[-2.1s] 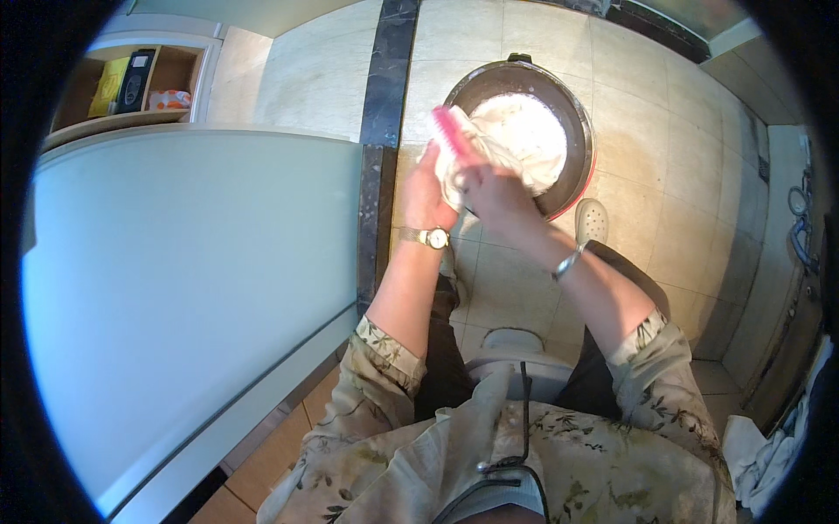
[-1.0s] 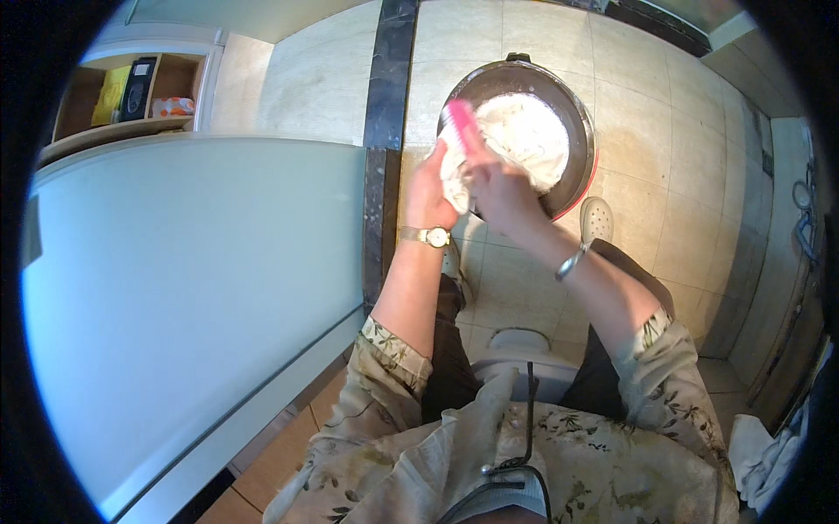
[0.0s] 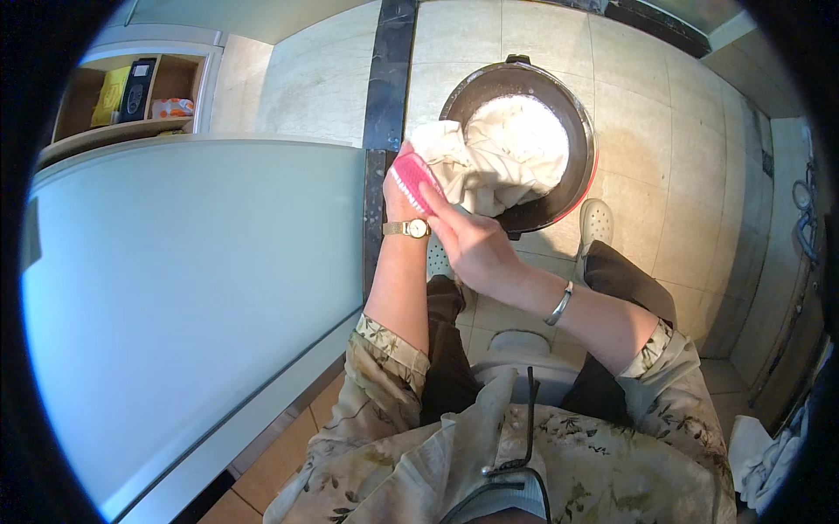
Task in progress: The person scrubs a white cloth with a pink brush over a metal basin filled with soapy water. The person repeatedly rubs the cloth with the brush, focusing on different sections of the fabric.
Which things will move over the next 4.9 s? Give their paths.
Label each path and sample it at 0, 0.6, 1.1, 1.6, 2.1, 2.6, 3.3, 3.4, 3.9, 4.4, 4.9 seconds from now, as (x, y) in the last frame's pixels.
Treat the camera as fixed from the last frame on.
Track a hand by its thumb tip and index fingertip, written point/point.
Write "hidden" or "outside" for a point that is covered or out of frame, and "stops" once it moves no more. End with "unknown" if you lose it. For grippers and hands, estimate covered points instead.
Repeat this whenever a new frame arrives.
pink scrub brush: (421, 187) (434, 163) (472, 123) (461, 133) (420, 181) (438, 133) (442, 144) (467, 116) (431, 173) (444, 139) (436, 149)
white cloth: (482, 160) (489, 150) (501, 135) (499, 140) (486, 162) (490, 148) (487, 147) (493, 133) (492, 156) stops
left hand: (413, 147)/(435, 135) (425, 152)/(443, 138) (429, 142)/(447, 129) (416, 143)/(439, 130) (416, 157)/(431, 147) (438, 146)/(449, 141) (434, 146)/(431, 135) (433, 141)/(439, 130) (403, 143)/(433, 129) (403, 146)/(424, 131) (410, 138)/(436, 128)
right hand: (447, 206)/(438, 173) (449, 190)/(446, 158) (470, 171)/(466, 154) (464, 167)/(461, 138) (449, 203)/(441, 188) (451, 181)/(447, 179) (458, 170)/(456, 143) (465, 161)/(464, 135) (453, 198)/(449, 183) (444, 193)/(436, 166) (455, 183)/(449, 153)

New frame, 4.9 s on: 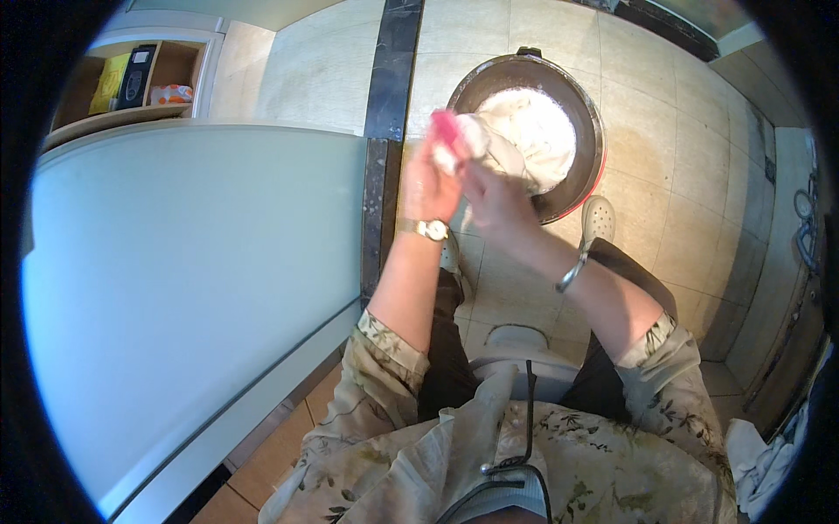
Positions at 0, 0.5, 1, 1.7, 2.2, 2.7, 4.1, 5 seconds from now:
pink scrub brush: (451, 138) (493, 105) (456, 135) (430, 169) (480, 105) (510, 88) (483, 104) (450, 159)
white cloth: (503, 145) (479, 154) (499, 144) (492, 152) (472, 167) (495, 166) (473, 165) (497, 158)
left hand: (424, 126)/(450, 118) (455, 136)/(458, 121) (424, 130)/(450, 125) (433, 135)/(459, 127) (436, 129)/(475, 125) (479, 158)/(483, 131) (453, 139)/(464, 124) (409, 155)/(397, 159)
right hand: (469, 173)/(463, 143) (497, 131)/(497, 108) (466, 174)/(461, 158) (461, 194)/(452, 174) (490, 142)/(493, 114) (511, 128)/(516, 101) (489, 140)/(489, 116) (463, 197)/(459, 174)

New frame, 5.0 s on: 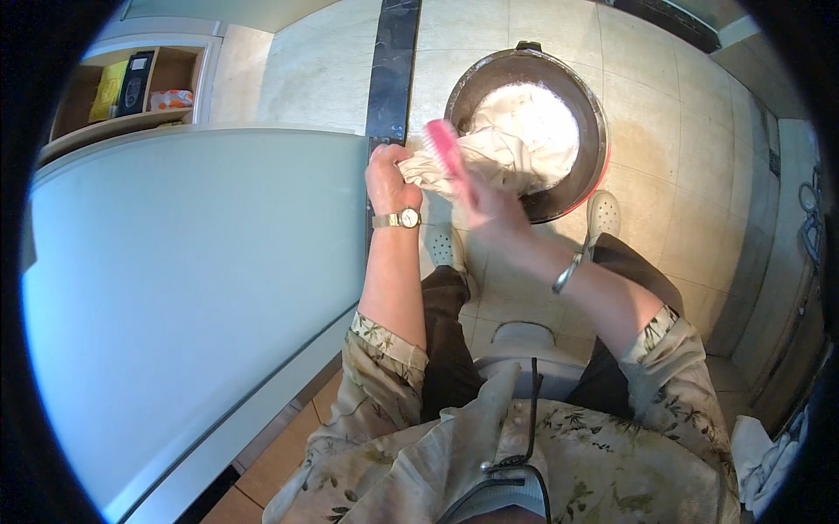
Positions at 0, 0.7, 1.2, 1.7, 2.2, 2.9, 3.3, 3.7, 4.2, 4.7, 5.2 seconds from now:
pink scrub brush: (447, 153) (532, 88) (487, 116) (519, 96) (507, 132) (472, 105) (429, 169) (472, 132) (502, 77) (449, 130) (442, 161)
white cloth: (496, 151) (484, 141) (469, 144) (467, 152) (471, 138) (458, 148) (493, 151) (494, 140) (480, 144) (505, 137) (499, 153)
left hand: (405, 150)/(393, 155) (446, 154)/(437, 122) (418, 135)/(415, 115) (436, 139)/(437, 119) (432, 142)/(425, 109) (415, 131)/(424, 119) (399, 137)/(415, 132) (435, 137)/(424, 140) (442, 122)/(468, 116) (412, 128)/(428, 122) (403, 132)/(416, 129)
right hand: (461, 191)/(457, 168) (515, 114)/(502, 110) (486, 150)/(471, 141) (495, 127)/(496, 124) (486, 157)/(491, 160) (478, 145)/(475, 130) (448, 197)/(444, 169) (476, 169)/(484, 130) (484, 129)/(494, 89) (455, 179)/(457, 136) (461, 197)/(468, 156)

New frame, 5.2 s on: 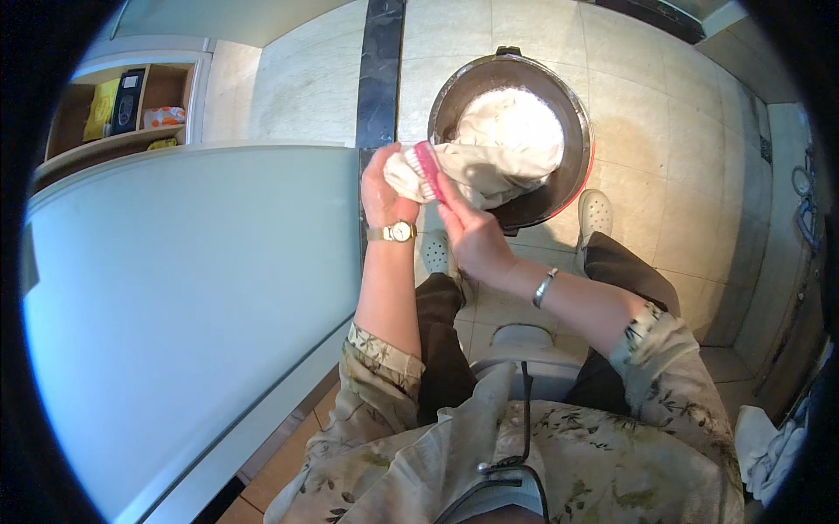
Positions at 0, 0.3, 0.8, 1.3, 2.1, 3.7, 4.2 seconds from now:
pink scrub brush: (427, 173) (427, 174) (512, 81) (464, 142) (445, 152) (554, 84) (547, 99)
white cloth: (482, 161) (482, 161) (468, 149) (445, 151) (480, 154) (505, 146) (506, 168)
left hand: (389, 146)/(401, 142) (383, 147)/(393, 146) (432, 164)/(422, 164) (387, 156)/(392, 145) (399, 150)/(399, 153) (529, 184)/(527, 128) (523, 145)/(507, 140)
right hand: (447, 206)/(451, 166) (451, 198)/(450, 166) (514, 117)/(531, 72) (462, 177)/(472, 129) (461, 184)/(458, 164) (559, 109)/(559, 87) (554, 126)/(554, 102)

